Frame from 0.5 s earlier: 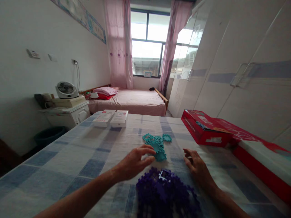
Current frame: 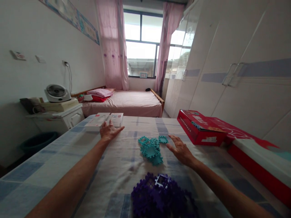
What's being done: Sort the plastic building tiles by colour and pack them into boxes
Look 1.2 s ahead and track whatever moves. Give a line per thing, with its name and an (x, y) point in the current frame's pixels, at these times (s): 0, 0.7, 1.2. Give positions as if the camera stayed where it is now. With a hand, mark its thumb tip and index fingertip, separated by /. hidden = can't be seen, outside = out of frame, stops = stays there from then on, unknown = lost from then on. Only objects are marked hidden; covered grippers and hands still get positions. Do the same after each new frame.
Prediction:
white box lid with printed picture: (115, 119) (116, 119) (157, 121)
left hand: (124, 127)/(111, 120) (121, 126)/(112, 121) (155, 132)/(148, 121)
right hand: (168, 144)/(168, 136) (167, 148)/(166, 141) (179, 137)/(177, 133)

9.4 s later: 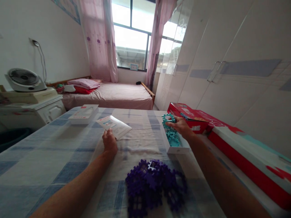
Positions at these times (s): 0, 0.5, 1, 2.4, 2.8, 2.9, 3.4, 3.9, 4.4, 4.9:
teal plastic building tiles: (170, 126) (176, 133) (172, 137) hidden hidden hidden hidden hidden hidden hidden
white box lid with printed picture: hidden hidden (118, 125) (176, 137) (209, 147) (211, 146) (215, 146) (216, 145) (221, 149) (221, 149)
white cardboard box base: (174, 140) (174, 140) (174, 140) (178, 153) (206, 155) (210, 154) (211, 151) (213, 152) (213, 156) (213, 156)
white cardboard box base: (83, 120) (83, 120) (83, 120) (83, 120) (83, 120) (83, 120) (83, 120) (83, 120) (83, 120) (106, 120)
right hand: (164, 124)/(166, 123) (179, 134)/(179, 133) (176, 128)/(172, 122) (185, 142)/(183, 134) (223, 152)/(217, 144) (225, 151)/(219, 144) (220, 158)/(221, 149) (220, 160)/(218, 150) (191, 154)/(189, 144) (190, 156)/(188, 148)

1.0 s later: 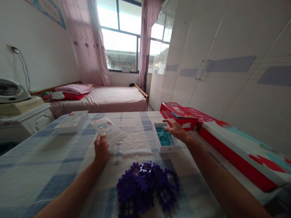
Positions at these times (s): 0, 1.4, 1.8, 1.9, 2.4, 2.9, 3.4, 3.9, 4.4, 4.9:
white box lid with printed picture: (108, 130) (167, 136) (199, 143) (201, 142) (205, 141) (206, 141) (210, 144) stops
white cardboard box base: (165, 139) (170, 152) (197, 151) (200, 150) (201, 147) (203, 147) (204, 151) stops
white box lid with red markings: (72, 119) (72, 119) (72, 119) (72, 119) (72, 119) (72, 119) (72, 119) (73, 119) (114, 117) (146, 123)
white cardboard box base: (71, 128) (71, 128) (71, 128) (71, 128) (71, 128) (71, 128) (71, 128) (96, 126) (120, 125) (158, 140)
left hand: (108, 134)/(110, 134) (174, 144)/(174, 135) (211, 158)/(207, 144) (213, 156)/(209, 143) (213, 154)/(212, 143) (210, 149)/(214, 146) (101, 125)/(95, 118) (83, 123)/(65, 121) (114, 126)/(107, 120) (145, 133)/(139, 129)
right hand: (167, 127)/(163, 122) (176, 140)/(175, 133) (212, 147)/(207, 139) (214, 145)/(209, 139) (209, 153)/(210, 143) (210, 154)/(207, 145) (182, 152)/(180, 142) (182, 153)/(180, 146) (182, 153)/(178, 146) (179, 153)/(176, 144)

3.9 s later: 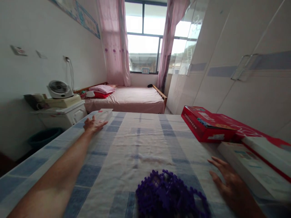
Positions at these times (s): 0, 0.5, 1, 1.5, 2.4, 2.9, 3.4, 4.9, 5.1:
white box lid with red markings: (100, 116) (135, 118) (168, 129) (147, 129) stops
white cardboard box base: (118, 125) (140, 126) (181, 150) (175, 143) stops
purple plastic building tiles: (168, 195) (168, 195) (168, 195) (168, 195) (155, 199) (154, 197) (160, 191) stops
left hand: (108, 121)/(94, 117) (134, 127)/(128, 120) (167, 140)/(159, 133) (148, 137)/(142, 131) stops
right hand: (212, 172)/(209, 161) (212, 172)/(206, 161) (209, 171)/(204, 159) (185, 157)/(179, 146) outside/(157, 182) (168, 192)/(160, 174) (174, 170)/(168, 166) outside/(180, 182) (194, 210)/(178, 184)

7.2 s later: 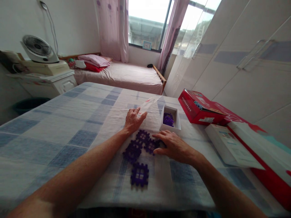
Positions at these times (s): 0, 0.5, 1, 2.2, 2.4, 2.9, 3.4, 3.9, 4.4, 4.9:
purple plastic building tiles: (141, 153) (147, 155) (147, 154) (140, 157) (141, 156) (136, 162) (136, 162) (136, 162) (136, 161) (140, 157)
right hand: (154, 149)/(151, 136) (162, 141)/(162, 141) (164, 151)/(160, 134) (152, 149)/(152, 144) (150, 152)/(148, 135) (173, 115)/(174, 110) (174, 120)/(173, 119) (170, 120)/(167, 120) (137, 156)/(134, 142) (138, 148)/(141, 146)

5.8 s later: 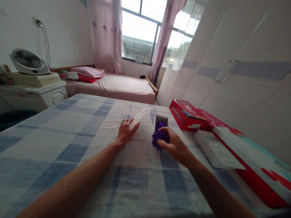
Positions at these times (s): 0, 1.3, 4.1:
white box lid with red markings: (141, 114) (157, 120) (218, 150)
white cardboard box base: (161, 125) (163, 132) (196, 144)
purple plastic building tiles: (161, 138) (165, 127) hidden
left hand: (138, 123)/(135, 118) (159, 128)/(151, 118) unknown
right hand: (158, 142)/(158, 133) (172, 127)/(172, 122) (214, 168)/(228, 163)

